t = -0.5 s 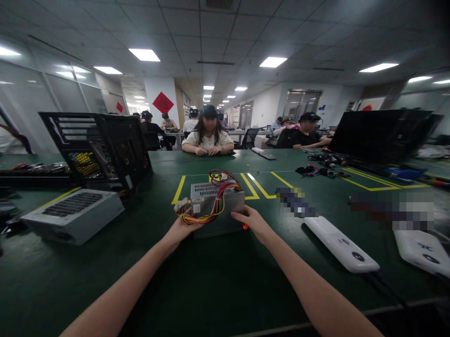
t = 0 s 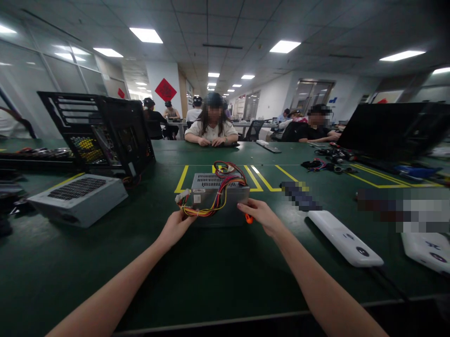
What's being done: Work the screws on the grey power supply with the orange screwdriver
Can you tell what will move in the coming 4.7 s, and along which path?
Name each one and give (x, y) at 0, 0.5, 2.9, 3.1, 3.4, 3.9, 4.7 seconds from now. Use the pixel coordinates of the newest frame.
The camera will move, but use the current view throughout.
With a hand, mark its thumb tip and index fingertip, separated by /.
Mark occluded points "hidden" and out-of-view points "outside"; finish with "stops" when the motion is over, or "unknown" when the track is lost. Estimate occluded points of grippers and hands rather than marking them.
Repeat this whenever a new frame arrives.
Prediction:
grey power supply with coloured cables: (219, 199) (218, 188) (214, 191) stops
orange and black screwdriver: (249, 216) (248, 207) (240, 198) (248, 192) (235, 197) (236, 198) (231, 206)
left hand: (198, 214)/(199, 214) (197, 198)/(194, 208) (191, 189)/(193, 200) unknown
right hand: (239, 204)/(236, 200) (240, 196)/(240, 191) (238, 192)/(237, 186) (246, 196)/(242, 188) (238, 205)/(232, 202) (238, 206)/(233, 199) (233, 210)/(233, 203)

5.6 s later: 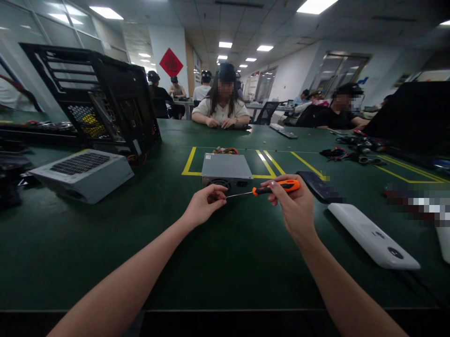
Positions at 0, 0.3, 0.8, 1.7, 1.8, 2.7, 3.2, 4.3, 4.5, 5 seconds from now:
orange and black screwdriver: (263, 190) (261, 191) (256, 200) (248, 208) (248, 207) (246, 207) (245, 210) (243, 215) stops
left hand: (225, 202)/(227, 191) (224, 203)/(227, 191) (218, 201)/(226, 186) (218, 196)/(222, 190) (218, 197)/(222, 190) (221, 194)/(228, 179) (221, 190)/(228, 179) (218, 193)/(226, 180) stops
right hand: (273, 184)/(276, 181) (269, 186)/(272, 182) (256, 203)/(255, 197) (249, 223)/(245, 222) (249, 222)/(245, 221) (246, 218)/(242, 207) (244, 219)/(246, 221) (242, 209)/(238, 214) (242, 209)/(240, 215) (242, 208)/(236, 214)

